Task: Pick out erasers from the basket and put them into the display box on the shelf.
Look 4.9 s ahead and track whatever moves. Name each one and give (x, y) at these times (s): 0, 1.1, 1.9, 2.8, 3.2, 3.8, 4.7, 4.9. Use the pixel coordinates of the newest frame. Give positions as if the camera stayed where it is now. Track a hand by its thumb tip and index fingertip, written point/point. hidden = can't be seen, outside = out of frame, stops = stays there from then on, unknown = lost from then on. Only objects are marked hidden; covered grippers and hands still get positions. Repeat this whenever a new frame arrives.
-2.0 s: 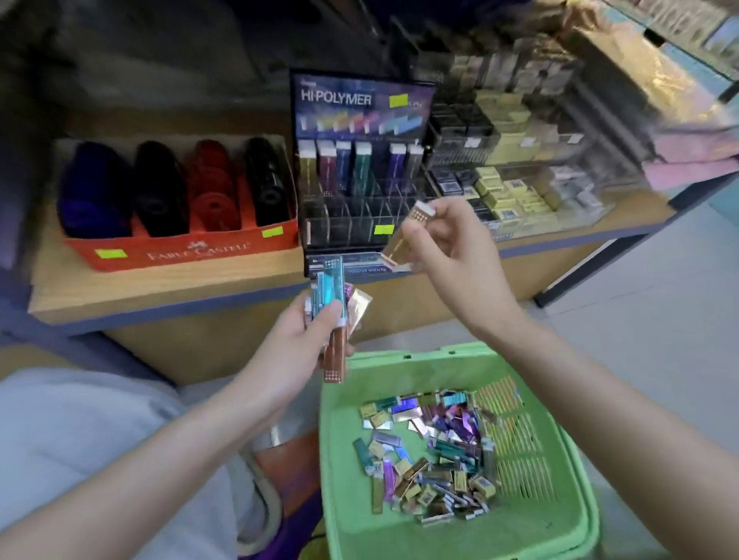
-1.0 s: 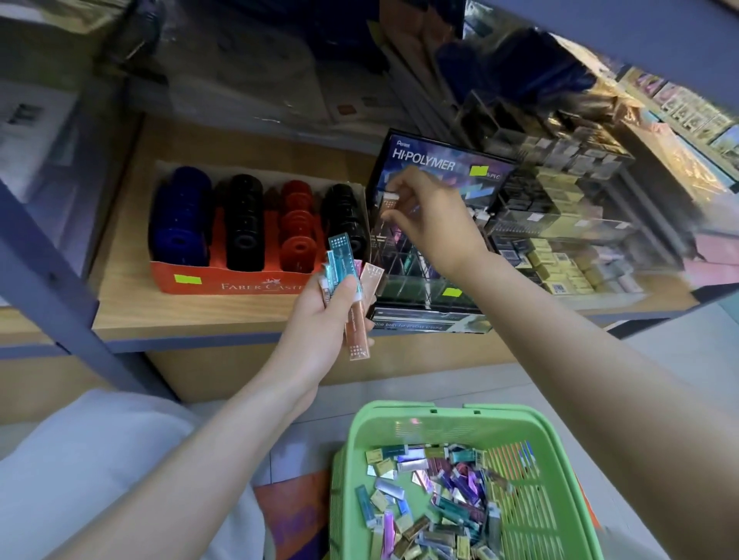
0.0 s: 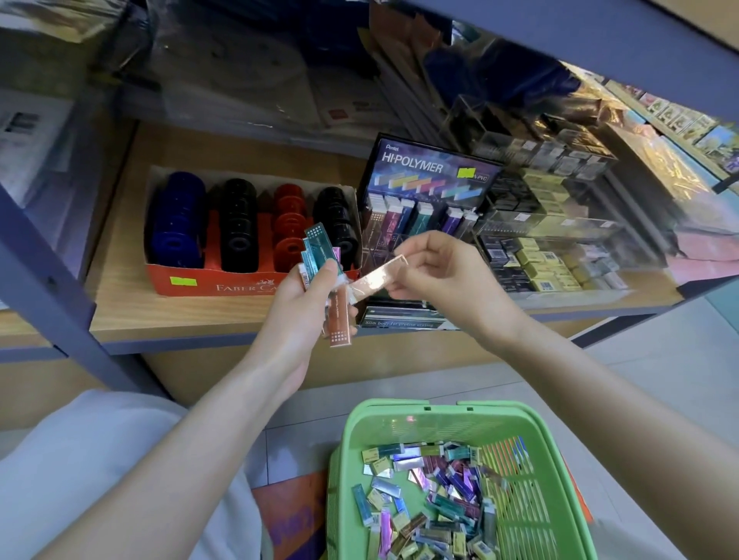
copper slim eraser: (378, 278) (387, 215) (377, 229) stops
teal slim eraser: (321, 248) (308, 240) (323, 242) (425, 247) (439, 216) (419, 220) stops
pink slim eraser: (336, 255) hidden (319, 265) (344, 266) (359, 261) (358, 257) (398, 261) (392, 274)
teal slim eraser: (309, 262) (305, 254) (307, 254) (324, 258) (338, 253) (337, 250) (354, 253) (363, 250)
teal slim eraser: hidden hidden (301, 264) (314, 270) (329, 264) (327, 258) (346, 262) (354, 260)
copper slim eraser: (338, 319) (330, 314) (326, 317) (334, 324) (349, 313) (352, 309) (370, 306) (376, 304)
copper slim eraser: hidden hidden hidden (306, 272) (319, 271) (319, 264) (336, 265) (343, 262)
left hand: (333, 256)/(344, 261) (326, 252)/(335, 245) (341, 256)/(341, 265) (354, 266)/(356, 285) (360, 267)/(360, 278) (358, 265)/(358, 270) (376, 262)/(379, 277) (383, 258)/(381, 274)
right hand: (392, 268)/(391, 260) (399, 204)/(388, 200) (386, 227)/(376, 213) (420, 230)/(417, 221) (455, 212)/(452, 202) (428, 219)/(430, 191) (411, 255)/(415, 254) (394, 300)/(391, 288)

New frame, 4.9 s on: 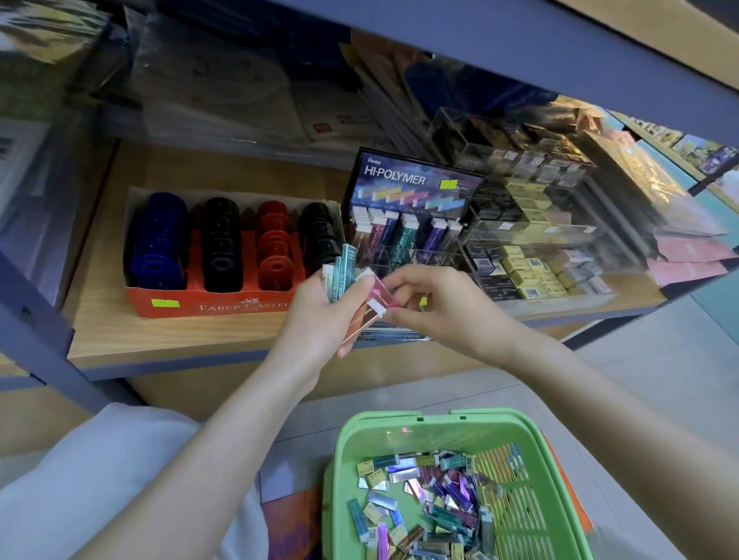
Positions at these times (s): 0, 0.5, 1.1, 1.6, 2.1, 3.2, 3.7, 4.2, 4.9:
pink slim eraser: (376, 289) (408, 209) (381, 222) (374, 235) stops
teal slim eraser: (348, 266) (353, 266) (354, 262) (354, 262) (366, 284) (417, 231) (415, 232) (408, 237) (411, 240)
teal slim eraser: (338, 276) (339, 264) (336, 257) (338, 257) (347, 261) (344, 258) (364, 265) (362, 267) (388, 276)
copper slim eraser: (363, 320) (353, 312) (340, 306) (340, 305) (343, 307) (335, 310) (346, 283) (355, 286) (346, 280)
copper slim eraser: (328, 278) (322, 275) (311, 271) (312, 270) (316, 275) (331, 267) (333, 276) stops
left hand: (368, 273)/(367, 289) (351, 270)/(358, 288) (342, 262)/(352, 277) (335, 269)/(356, 282) (351, 262)/(360, 273) (347, 279)/(351, 284) (370, 274)/(367, 292) (376, 289)/(366, 291) (368, 277)/(373, 278)
right hand: (380, 314)/(376, 303) (419, 195)/(422, 194) (386, 205)/(387, 201) (378, 233)/(382, 222) (372, 274)/(376, 274) (427, 221)/(427, 218) (421, 222)/(420, 214) (419, 231)/(413, 224) (394, 293)/(395, 291)

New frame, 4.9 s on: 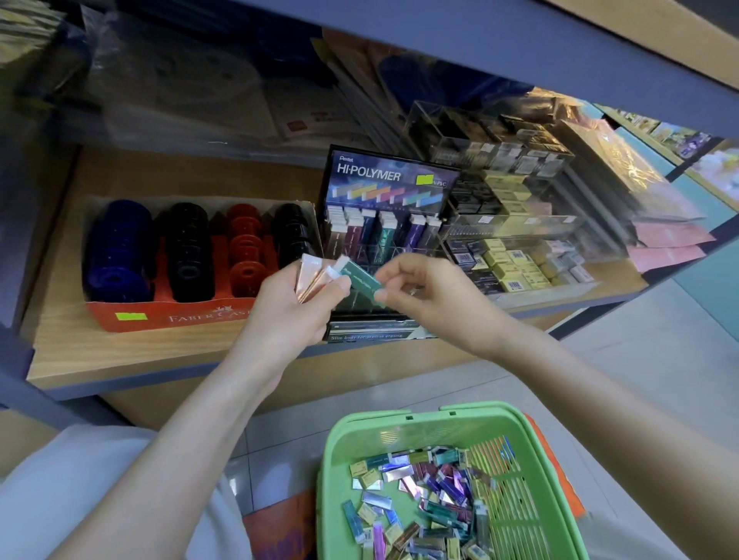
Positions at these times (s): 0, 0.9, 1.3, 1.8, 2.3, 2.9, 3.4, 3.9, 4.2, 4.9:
teal slim eraser: (360, 278) (400, 227) (389, 237) stops
copper slim eraser: (320, 283) (309, 269) (315, 269) (340, 287) (378, 270) (346, 234) (338, 236) (332, 248) (332, 248) hidden
copper slim eraser: (307, 276) (297, 264) (306, 260) (325, 267) (314, 265) (292, 261) (296, 264) (353, 308) (401, 269) (343, 243)
left hand: (343, 279)/(348, 280) (320, 272)/(320, 269) (315, 273)/(327, 266) (343, 276)/(353, 257) (321, 263)/(342, 260) (300, 256)/(304, 250) (307, 261)/(316, 248) (339, 313)/(342, 309) (311, 303)/(320, 286) (297, 278)/(310, 254)
right hand: (372, 294)/(372, 292) (421, 221)/(403, 213) (397, 228)/(400, 224) (354, 264)/(350, 258) (384, 254)/(394, 241) (354, 227)/(354, 222) (342, 227)/(339, 220) (362, 299)/(362, 300) (420, 252)/(420, 255) (352, 224)/(344, 225)

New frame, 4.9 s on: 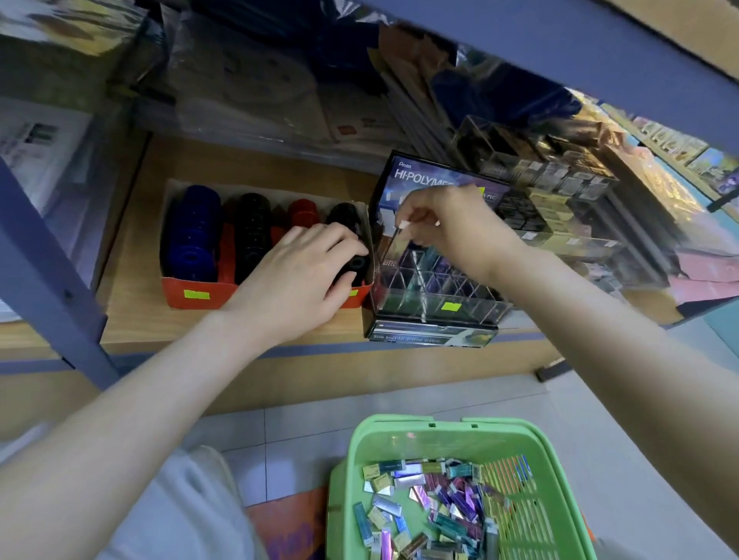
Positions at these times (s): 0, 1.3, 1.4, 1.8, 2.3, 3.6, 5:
copper slim eraser: hidden hidden hidden hidden hidden (421, 468) (398, 474)
teal slim eraser: hidden hidden hidden hidden hidden (429, 505) (403, 514)
left hand: (351, 274)/(364, 252) (414, 436)/(419, 409) (425, 438)/(438, 404) (448, 501)/(456, 488) (430, 558)/(421, 531) (427, 476)/(435, 475) (410, 482)/(410, 488)
right hand: (407, 227)/(399, 227) (479, 480)/(479, 460) (477, 497)/(480, 475) outside/(451, 517) (456, 551)/(447, 515) (451, 524)/(451, 518) outside/(410, 548)

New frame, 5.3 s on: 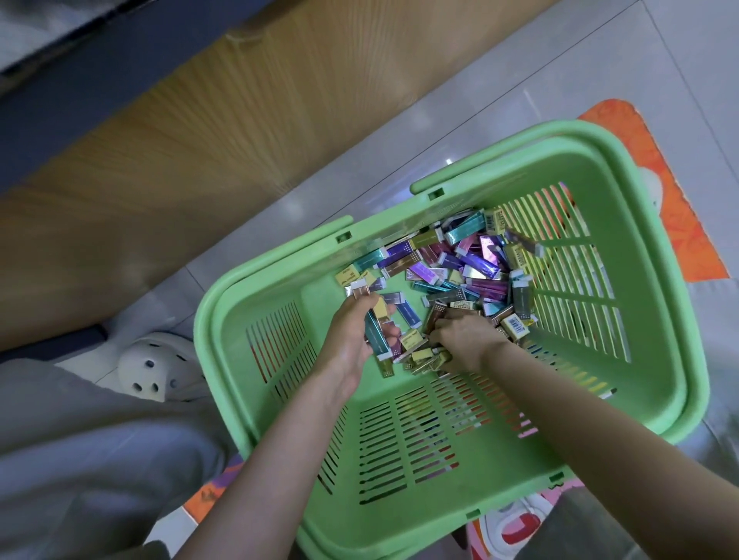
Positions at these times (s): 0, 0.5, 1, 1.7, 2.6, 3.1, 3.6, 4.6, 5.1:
small yellow eraser: hidden (443, 323) (426, 287) (408, 362) hidden hidden hidden hidden hidden
gold slim eraser: hidden hidden (442, 323) (406, 364) outside (507, 28) (485, 39) (431, 176) hidden
blue slim eraser: hidden hidden (413, 298) (346, 324) hidden outside outside hidden hidden
small yellow eraser: (380, 307) (362, 317) (388, 300) (285, 394) hidden hidden outside hidden hidden
copper slim eraser: (358, 290) (344, 301) (355, 274) (192, 362) hidden hidden hidden hidden hidden
teal slim eraser: (376, 335) (364, 345) (387, 329) (298, 441) hidden (377, 45) (384, 71) (179, 197) hidden
left hand: (373, 294)/(384, 294) (357, 305)/(368, 305) (386, 285)/(405, 279) (398, 465)/(354, 333) unknown
right hand: (438, 362)/(432, 339) (430, 336)/(434, 321) (407, 288)/(409, 281) (379, 308)/(366, 334) unknown

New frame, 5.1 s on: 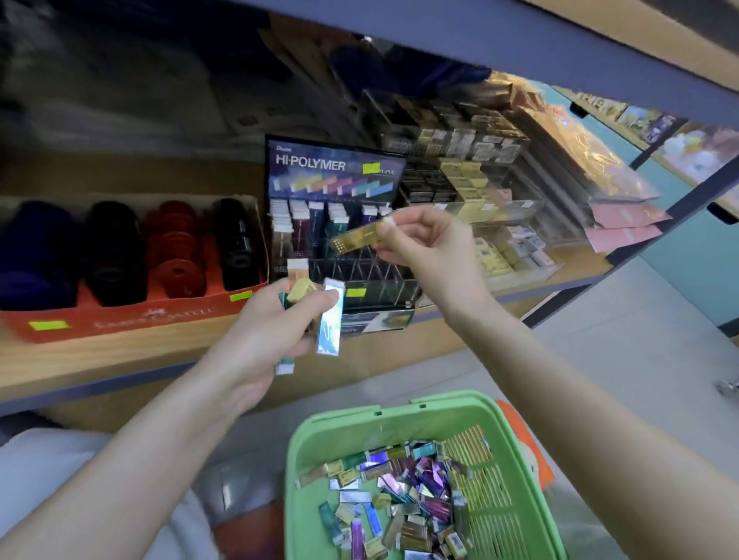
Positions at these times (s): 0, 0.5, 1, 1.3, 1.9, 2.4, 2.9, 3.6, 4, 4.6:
gold slim eraser: (361, 237) (292, 236) (280, 251) stops
blue slim eraser: (330, 316) (242, 303) (235, 286) (268, 306) (325, 210) (316, 223) stops
small yellow eraser: (301, 290) (204, 278) (193, 270) (235, 280) (257, 264) (260, 263) (271, 252) (428, 291) (521, 248) (500, 263)
copper slim eraser: (298, 271) (200, 260) (185, 253) (230, 260) (235, 245) (252, 239) (232, 237) (395, 280) (453, 290) (458, 290)
teal slim eraser: (284, 346) (190, 353) (186, 348) (210, 357) (236, 333) (227, 334) (221, 298) (371, 295) (396, 295) (426, 296)
left hand: (335, 289)/(332, 290) (245, 281)/(227, 297) (234, 263)/(231, 270) (278, 278)/(264, 290) (263, 244)/(282, 267) (260, 239)/(281, 257) (273, 235)/(274, 239) (418, 277)/(416, 284) (454, 277)/(461, 296) (455, 284)/(462, 300)
right hand: (381, 227)/(385, 226) (288, 227)/(289, 223) (268, 231)/(273, 222) (271, 292)/(268, 270) (335, 199)/(338, 194) (320, 213)/(316, 202) (298, 261)/(286, 239) (410, 306)/(424, 286) (522, 254)/(525, 244) (506, 262)/(495, 255)

